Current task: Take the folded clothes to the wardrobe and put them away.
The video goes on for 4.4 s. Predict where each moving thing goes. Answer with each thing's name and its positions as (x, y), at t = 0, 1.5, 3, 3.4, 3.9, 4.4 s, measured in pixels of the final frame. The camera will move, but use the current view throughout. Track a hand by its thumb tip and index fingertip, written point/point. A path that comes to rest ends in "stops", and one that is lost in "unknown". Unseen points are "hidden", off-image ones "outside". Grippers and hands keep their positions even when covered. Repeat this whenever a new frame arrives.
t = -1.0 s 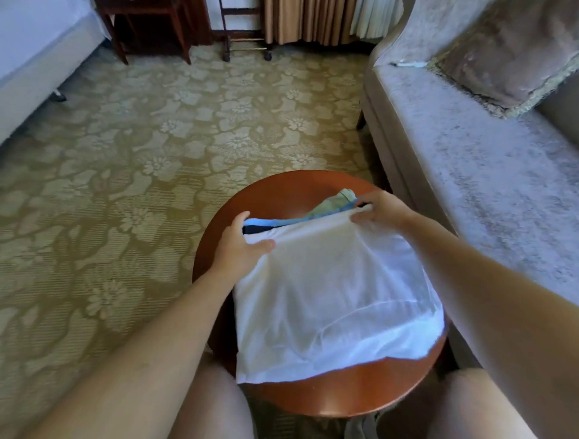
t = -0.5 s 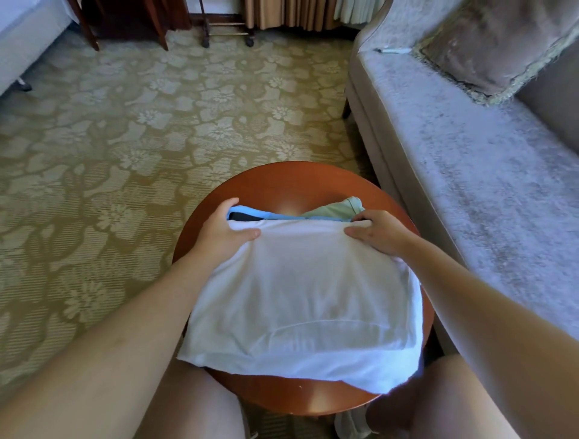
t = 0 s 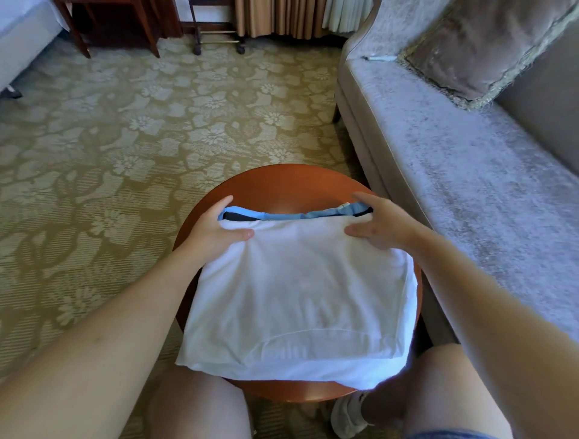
stack of folded clothes with white top: (300, 291) (299, 328) hidden hidden hidden hidden
left hand: (253, 230)/(233, 194) (247, 246)/(222, 205) unknown
right hand: (344, 230)/(351, 193) (348, 265)/(353, 231) outside unknown

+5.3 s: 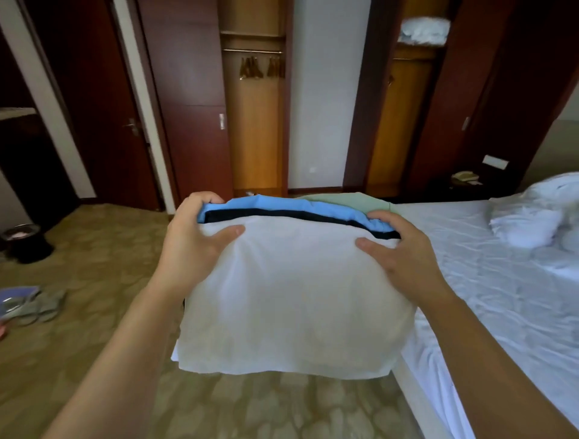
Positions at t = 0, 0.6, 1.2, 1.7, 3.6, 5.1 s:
stack of folded clothes with white top: (297, 286) (299, 155) (270, 121) (275, 101) (262, 32) (258, 26)
left hand: (244, 226)/(224, 208) (279, 130)/(274, 121) (257, 105)/(257, 95) (263, 85)/(265, 83) (262, 31)/(260, 20) (256, 27)/(255, 17)
right hand: (356, 237)/(365, 214) (323, 141)/(328, 132) (287, 112)/(287, 104) (289, 90)/(289, 86) (268, 14)/(270, 5) (259, 29)/(264, 19)

